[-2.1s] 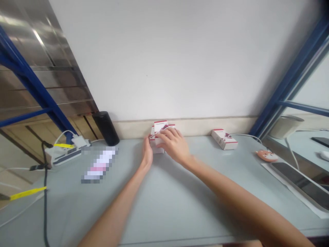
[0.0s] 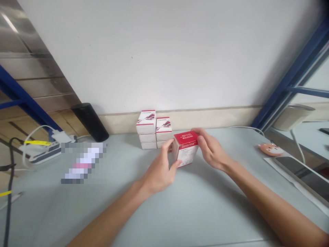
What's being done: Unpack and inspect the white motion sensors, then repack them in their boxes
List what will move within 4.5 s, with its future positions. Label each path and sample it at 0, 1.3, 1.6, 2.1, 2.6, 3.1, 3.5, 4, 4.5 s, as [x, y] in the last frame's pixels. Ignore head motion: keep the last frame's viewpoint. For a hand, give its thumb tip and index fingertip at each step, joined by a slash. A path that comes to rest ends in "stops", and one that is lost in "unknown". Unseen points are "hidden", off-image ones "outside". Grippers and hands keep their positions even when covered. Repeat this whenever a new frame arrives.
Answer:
white and red sensor box: [185, 148] [187, 152] [195, 162] [184, 157] [180, 150] [179, 150] [179, 145] [197, 144] [195, 142]
white motion sensor: hidden hidden hidden hidden [181, 149] [185, 143] [188, 139] [226, 115] [192, 138]
clear plastic bag: hidden hidden hidden hidden hidden hidden [193, 139] [236, 113] [208, 134]
left hand: [179, 161]/[174, 140] [180, 163]/[177, 142] [182, 171]/[195, 164] [184, 166]/[190, 154] [179, 158]/[180, 152] [176, 157]/[181, 157] [178, 155]/[179, 135] [193, 151]/[201, 140] [187, 141]/[185, 139]
right hand: [196, 137]/[189, 135] [197, 136]/[195, 145] [191, 138]/[185, 142] [191, 146]/[186, 137] [198, 141]/[189, 140] [184, 145]/[183, 144] [196, 133]/[196, 135] [235, 117]/[232, 118] [207, 126]/[202, 126]

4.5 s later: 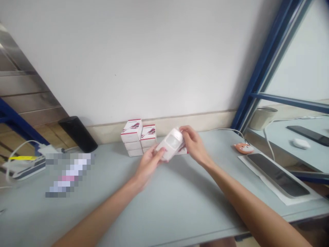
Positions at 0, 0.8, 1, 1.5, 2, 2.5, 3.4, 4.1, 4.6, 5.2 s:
white motion sensor: [170, 144] [160, 169] [157, 167] [154, 166] [155, 166] [165, 169] [159, 166] stops
clear plastic bag: [172, 141] [190, 128] [182, 134] [164, 140] stops
left hand: [164, 147]/[166, 145] [158, 164]/[165, 158] [152, 157]/[161, 156] [149, 162]/[157, 155] [150, 156]/[163, 154] [160, 159]/[168, 166] [154, 160]/[166, 160] [154, 160]/[166, 162] [153, 162]/[164, 160] [152, 163]/[162, 160]
right hand: [183, 133]/[179, 132] [203, 119]/[209, 123] [196, 128]/[196, 131] [179, 136]/[176, 139] [162, 147]/[162, 158] [198, 119]/[198, 127] [205, 121]/[202, 125] [208, 128]/[209, 125] [204, 127]/[206, 129] [205, 125]/[206, 126]

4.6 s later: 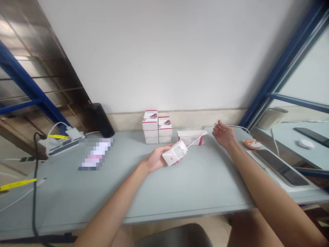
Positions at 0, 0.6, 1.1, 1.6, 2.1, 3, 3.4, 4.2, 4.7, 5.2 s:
white motion sensor: [175, 153] [174, 153] [173, 153] [172, 152] [171, 152] [170, 148] stops
clear plastic bag: [191, 127] [191, 127] [191, 127] [191, 127] [191, 127] [191, 127] [190, 126] [187, 120] [183, 127] [180, 125]
left hand: [173, 148]/[181, 147] [172, 148]/[179, 147] [170, 147]/[179, 145] [169, 148]/[179, 145] [167, 147]/[175, 145] [166, 144]/[173, 141] [166, 144]/[173, 142] [166, 144]/[172, 141] [166, 144]/[168, 137] [167, 144]/[169, 137]
right hand: [218, 120]/[220, 123] [218, 119]/[219, 120] [221, 119]/[220, 118] [218, 122]/[220, 118] [213, 126]/[211, 121] [200, 121]/[194, 120] [192, 125]/[191, 126] [195, 117]/[192, 118] [189, 130]/[186, 129] [186, 131]/[189, 127]

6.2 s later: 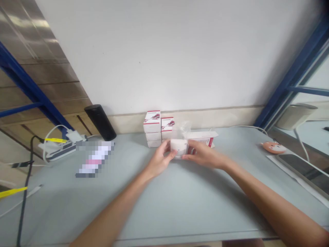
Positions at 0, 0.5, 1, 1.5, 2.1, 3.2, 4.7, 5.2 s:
white motion sensor: [178, 148] [178, 146] [166, 137] [166, 139] [168, 141] [176, 148] [184, 145] [233, 116]
clear plastic bag: [180, 135] [179, 143] [166, 138] [167, 140] [167, 141] [177, 151] [187, 143] [236, 115]
left hand: [178, 151]/[178, 142] [180, 155]/[180, 146] [165, 137]/[165, 134] [170, 140]/[168, 133] [169, 141]/[169, 134] [169, 140]/[174, 138] unknown
right hand: [182, 157]/[180, 151] [181, 157]/[180, 153] [182, 151]/[179, 146] [183, 140]/[186, 147] [182, 141]/[180, 134] [189, 135]/[195, 143] [192, 158]/[181, 130] [222, 120]/[230, 108]

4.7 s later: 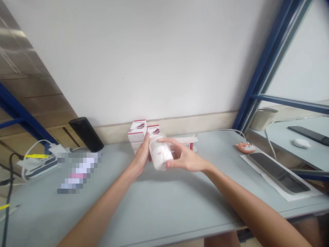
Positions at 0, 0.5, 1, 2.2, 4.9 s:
white and red sensor box: [185, 143] [181, 143] [172, 158] [171, 155] [190, 125]
white and red sensor box: [137, 130] [137, 130] [137, 130] [137, 130] [177, 128]
white and red sensor box: [137, 145] [137, 145] [137, 145] [137, 145] [180, 143]
white and red sensor box: [136, 152] [136, 152] [136, 152] [136, 152] [180, 150]
white and red sensor box: [154, 132] [154, 132] [154, 132] [154, 132] [192, 139]
white and red sensor box: hidden [152, 150] [152, 150] [152, 150] [191, 147]
white motion sensor: [161, 154] [210, 123] [172, 136] hidden hidden
clear plastic bag: [160, 152] [210, 123] [171, 132] hidden hidden
right hand: [166, 165]/[159, 140] [200, 127]/[207, 116] [174, 147]/[169, 133] [175, 141]/[174, 137] [201, 131]/[195, 133]

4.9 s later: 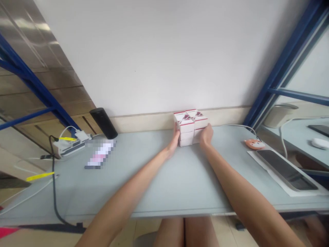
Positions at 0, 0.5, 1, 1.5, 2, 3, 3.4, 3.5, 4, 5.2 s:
white and red sensor box: [198, 119] [223, 116] [223, 115] [225, 116] [225, 116] [213, 119] stops
white and red sensor box: [184, 121] [208, 117] [209, 117] [211, 117] [211, 117] [190, 119] [162, 138] [163, 138] [167, 142] [165, 143]
white and red sensor box: [187, 135] [210, 130] [210, 129] [202, 127] stops
white and red sensor box: [186, 142] [209, 137] [210, 136] [206, 136] stops
white and red sensor box: [199, 132] [223, 129] [223, 128] [225, 128] [226, 129] [215, 130] stops
white and red sensor box: [197, 139] [220, 135] [219, 135] [221, 135] [222, 137] [212, 137] stops
left hand: [182, 129]/[179, 121] [204, 121]/[198, 118] [205, 120]/[201, 114] [186, 151]/[191, 142] [169, 154]/[176, 154] [169, 149]/[172, 142] [159, 136]/[153, 131] [162, 140]/[153, 129] [165, 148]/[160, 132] [165, 147]/[164, 137]
right hand: [209, 125]/[202, 127] [236, 122]/[227, 122] [235, 122]/[226, 122] [231, 119]/[229, 120] [234, 121]/[232, 119] [189, 123]/[190, 119] [167, 135]/[168, 136] [165, 138]/[167, 131] [164, 144]/[164, 136] [172, 139]/[166, 135]

